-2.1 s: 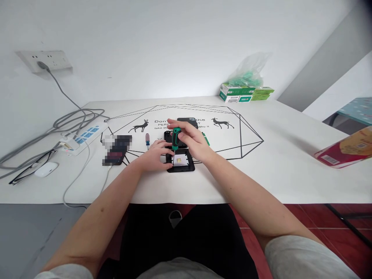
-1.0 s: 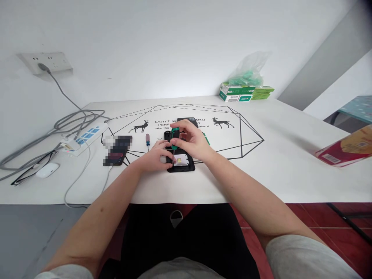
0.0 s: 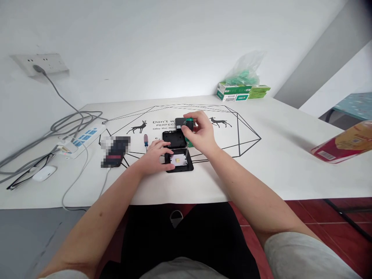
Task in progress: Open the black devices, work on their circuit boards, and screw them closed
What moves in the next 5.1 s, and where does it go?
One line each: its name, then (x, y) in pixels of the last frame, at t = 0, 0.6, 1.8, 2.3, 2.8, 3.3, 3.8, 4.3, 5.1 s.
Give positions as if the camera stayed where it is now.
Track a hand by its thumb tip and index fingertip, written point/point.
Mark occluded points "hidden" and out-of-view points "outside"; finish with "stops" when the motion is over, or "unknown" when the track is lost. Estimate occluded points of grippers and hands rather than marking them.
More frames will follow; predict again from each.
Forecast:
green and black screwdriver: (187, 130) (185, 136) (185, 136) (184, 138) (182, 139) (184, 137) (183, 136) (186, 136) (187, 135)
right hand: (184, 127)/(183, 119) (180, 132)/(178, 125) (175, 132)/(179, 126) (172, 137)/(178, 127) (183, 129)/(177, 129) (185, 124)/(181, 123) stops

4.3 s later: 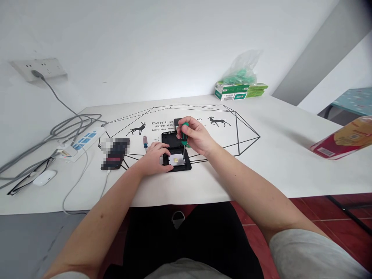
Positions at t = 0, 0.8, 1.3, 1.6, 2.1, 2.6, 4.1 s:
right hand: (184, 122)/(180, 124) (182, 123)/(178, 122) (181, 124)/(178, 120) (181, 122)/(178, 121) (179, 125)/(181, 119) stops

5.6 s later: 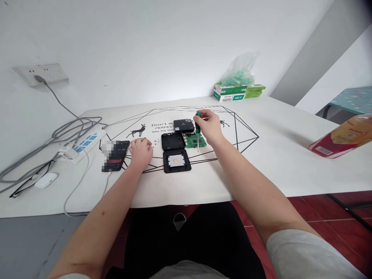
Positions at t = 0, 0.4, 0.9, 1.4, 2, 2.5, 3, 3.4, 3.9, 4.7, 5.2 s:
green and black screwdriver: (198, 127) (211, 138) (203, 135) stops
silver metal plate with yellow pad: (176, 160) (176, 160) (175, 159) (195, 156) (197, 156) (197, 156) (197, 156) (197, 156) (197, 156) (193, 154) (175, 160)
green circuit board: (195, 141) (195, 141) (195, 141) (195, 141) (193, 140) (183, 128) (170, 140) stops
left hand: (150, 147)/(152, 145) (153, 149)/(154, 148) (171, 164)/(170, 150) (166, 160)/(170, 150) (161, 145)/(164, 142) (168, 145)/(163, 133) (169, 148)/(165, 135) (168, 148)/(166, 138) (168, 149)/(167, 142) (166, 156)/(164, 138) (153, 145)/(156, 148)
right hand: (194, 118)/(196, 115) (206, 135)/(206, 132) (179, 168)/(172, 161) (202, 162)/(197, 154) (198, 148)/(197, 149) (190, 130)/(192, 132) (177, 146)/(171, 146) (173, 145)/(172, 146) (187, 151)/(189, 147) (197, 160)/(195, 152) (176, 168)/(179, 163)

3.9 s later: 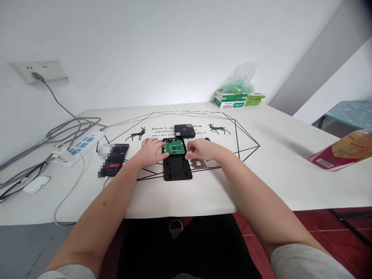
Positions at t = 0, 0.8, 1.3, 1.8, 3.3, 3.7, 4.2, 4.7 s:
green and black screwdriver: (208, 139) (208, 139) (208, 139) (208, 139) (185, 133) (189, 129) (186, 132) (176, 135)
silver metal plate with yellow pad: (198, 164) (194, 160) (176, 166) stops
left hand: (168, 154)/(167, 147) (166, 161)/(164, 143) (153, 150)/(156, 153) (156, 151)/(156, 154) (160, 145)/(159, 152) (168, 147)/(165, 152) (169, 150)/(167, 154) (170, 155)/(167, 159)
right hand: (187, 158)/(190, 153) (198, 168)/(196, 159) (176, 175)/(179, 170) (174, 176)/(175, 168) (184, 127)/(191, 121) (192, 121)/(199, 114) (187, 127)/(194, 117) (176, 136)/(177, 118)

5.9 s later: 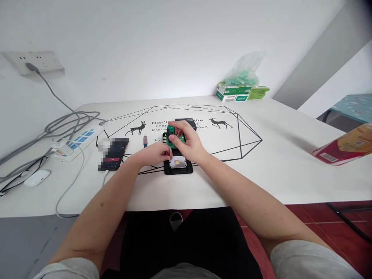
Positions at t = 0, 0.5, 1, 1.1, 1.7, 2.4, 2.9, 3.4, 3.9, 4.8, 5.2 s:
green and black screwdriver: (171, 137) (173, 135) (171, 134) (172, 135) (175, 135) (172, 135) (173, 135) (173, 136) (175, 135) (181, 127) (179, 129)
left hand: (168, 157)/(169, 160) (155, 143)/(160, 144) (149, 140)/(155, 141) (151, 141)/(155, 142) (156, 141)/(155, 145) (157, 142)/(157, 144) (164, 149)/(164, 151) (164, 149)/(162, 152) (163, 151)/(164, 152) (168, 150)/(165, 153) (169, 156)/(165, 158)
right hand: (172, 135)/(166, 125) (170, 130)/(173, 127) (174, 124)/(165, 122) (177, 124)/(168, 121) (173, 129)/(176, 124) (176, 127)/(169, 124) (173, 130)/(173, 124) (170, 132)/(172, 124) (170, 133)/(174, 124) (178, 127)/(185, 112) (177, 130)/(182, 115)

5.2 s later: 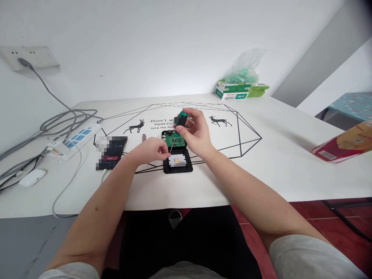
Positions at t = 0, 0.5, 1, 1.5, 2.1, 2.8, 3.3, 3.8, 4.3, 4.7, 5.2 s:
green and black screwdriver: (179, 126) (179, 127) (172, 134) (171, 141) (170, 144) (175, 143) stops
left hand: (169, 154)/(164, 156) (169, 155)/(166, 157) (169, 163)/(167, 165) (169, 165)/(170, 167) (166, 166)/(171, 167) (166, 164)/(167, 162) (154, 143)/(156, 140) (151, 141)/(156, 137) (152, 138)/(155, 139) stops
right hand: (177, 128)/(181, 112) (176, 128)/(180, 112) (170, 137)/(169, 121) (167, 146)/(166, 131) (169, 146)/(164, 134) (167, 149)/(175, 133) (172, 140)/(168, 131) (173, 136)/(178, 130) (176, 136)/(169, 131) (175, 134)/(170, 128) (176, 136)/(173, 131)

